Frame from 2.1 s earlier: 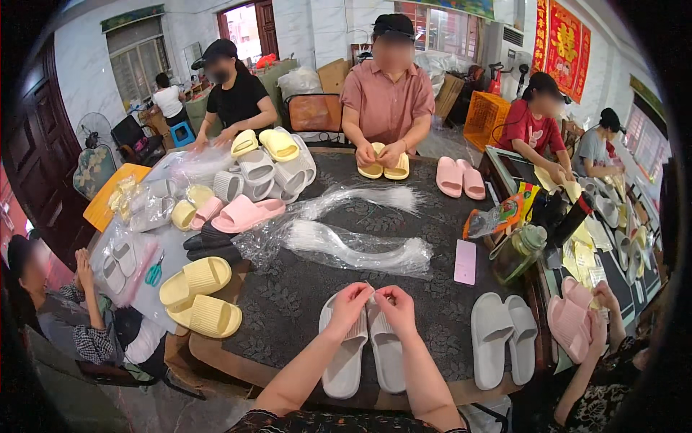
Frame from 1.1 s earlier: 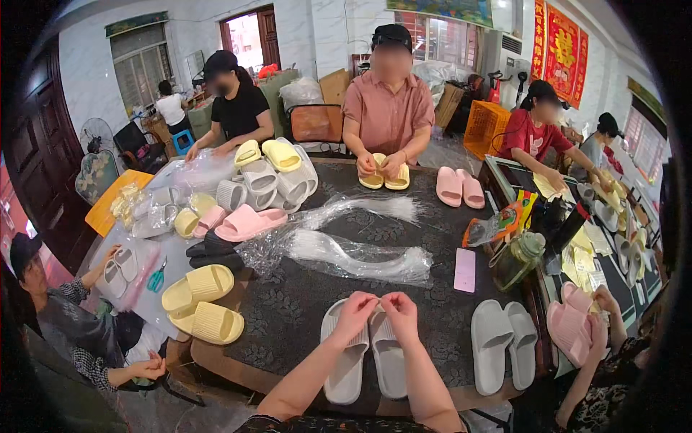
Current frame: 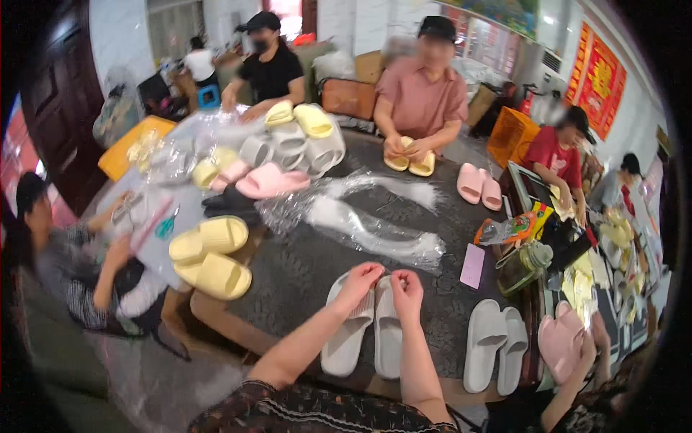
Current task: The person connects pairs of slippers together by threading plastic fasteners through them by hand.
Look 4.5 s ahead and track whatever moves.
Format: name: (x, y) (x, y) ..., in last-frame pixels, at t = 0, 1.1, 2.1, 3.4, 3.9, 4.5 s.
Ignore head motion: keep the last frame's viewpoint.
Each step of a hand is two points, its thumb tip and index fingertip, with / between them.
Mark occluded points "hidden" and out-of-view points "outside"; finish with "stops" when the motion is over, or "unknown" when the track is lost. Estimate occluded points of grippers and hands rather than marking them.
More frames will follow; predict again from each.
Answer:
grey slipper: (346, 330) (363, 332) (486, 340) stops
grey slipper: (388, 333) (402, 310) (523, 324) stops
yellow slipper: (208, 238) (226, 248) (346, 312) (351, 323) (350, 331) (350, 331)
yellow slipper: (214, 275) (244, 283) (380, 340) (398, 334) stops
left hand: (379, 269)/(384, 270) (235, 261)/(227, 252) (342, 329)/(348, 309) (373, 291)/(371, 274) (388, 273)/(387, 269) (390, 278)/(391, 276)
right hand: (392, 278)/(395, 275) (384, 326)/(392, 323) (508, 341)/(523, 330) (398, 302)/(402, 294) (391, 286)/(395, 281) (398, 284)/(399, 284)

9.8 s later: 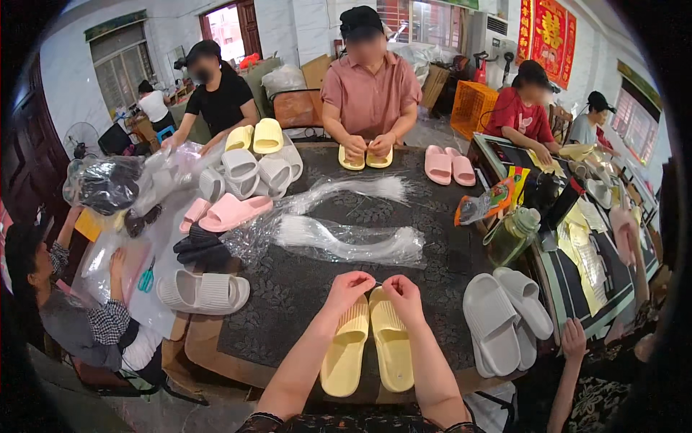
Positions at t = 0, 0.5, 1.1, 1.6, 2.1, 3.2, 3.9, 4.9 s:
yellow slipper: (345, 346) (345, 346) (345, 346) (345, 346) (345, 346) (345, 346) (345, 346) (401, 333)
yellow slipper: (391, 342) (391, 342) (391, 342) (391, 342) (391, 342) (391, 342) (391, 342) (451, 318)
light grey ribbed slipper: (198, 291) (198, 291) (198, 291) (198, 291) (198, 291) (198, 291) (198, 291) (243, 319)
light grey ribbed slipper: (225, 293) (225, 293) (225, 293) (225, 293) (225, 293) (225, 293) (225, 293) (279, 334)
left hand: (372, 282)/(373, 280) (373, 283)/(373, 281) (371, 280)/(372, 279) (373, 282)/(373, 281) (374, 284)/(375, 282) (371, 281)/(371, 280) (367, 267)/(368, 267) (280, 341)/(253, 315)
right hand: (385, 283)/(386, 284) (385, 282)/(385, 283) (385, 285)/(384, 285) (384, 286)/(384, 287) (384, 286)/(385, 286) (385, 284)/(386, 284) (396, 275)/(400, 270) (427, 338)/(435, 345)

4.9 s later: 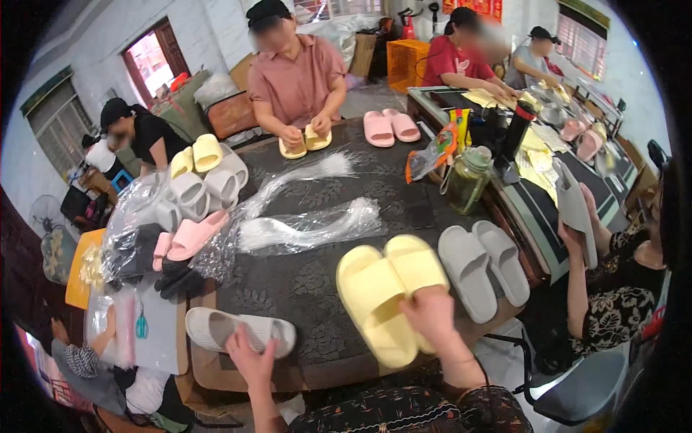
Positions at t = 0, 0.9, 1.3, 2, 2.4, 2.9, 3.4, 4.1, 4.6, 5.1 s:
yellow slipper: (376, 303) (438, 246) stops
yellow slipper: (418, 276) (494, 252) stops
light grey ribbed slipper: (232, 331) (298, 308) (299, 319) (303, 316) (320, 324) stops
light grey ribbed slipper: (268, 336) (335, 328) (347, 321) (352, 307) stops
thin clear plastic fastener: hidden hidden hidden hidden hidden (387, 213) (454, 187) (349, 268) (330, 316) (313, 299)
left hand: (272, 341)/(240, 325) (306, 309)/(273, 290) (316, 332)/(273, 317) (294, 321)/(287, 288) (329, 311)/(312, 278) (334, 260)/(320, 238) (335, 258)/(319, 237) (333, 270)/(340, 261) (308, 306)/(310, 302) (302, 286)/(298, 288)
right hand: (406, 301)/(417, 304) (330, 343)/(333, 317) (343, 325)/(346, 297) (357, 300)/(341, 292) (388, 240)/(391, 226) (392, 213)/(395, 210) (482, 185)/(476, 181) (364, 275)/(363, 273) (348, 328)/(353, 325) (321, 313)/(330, 315)

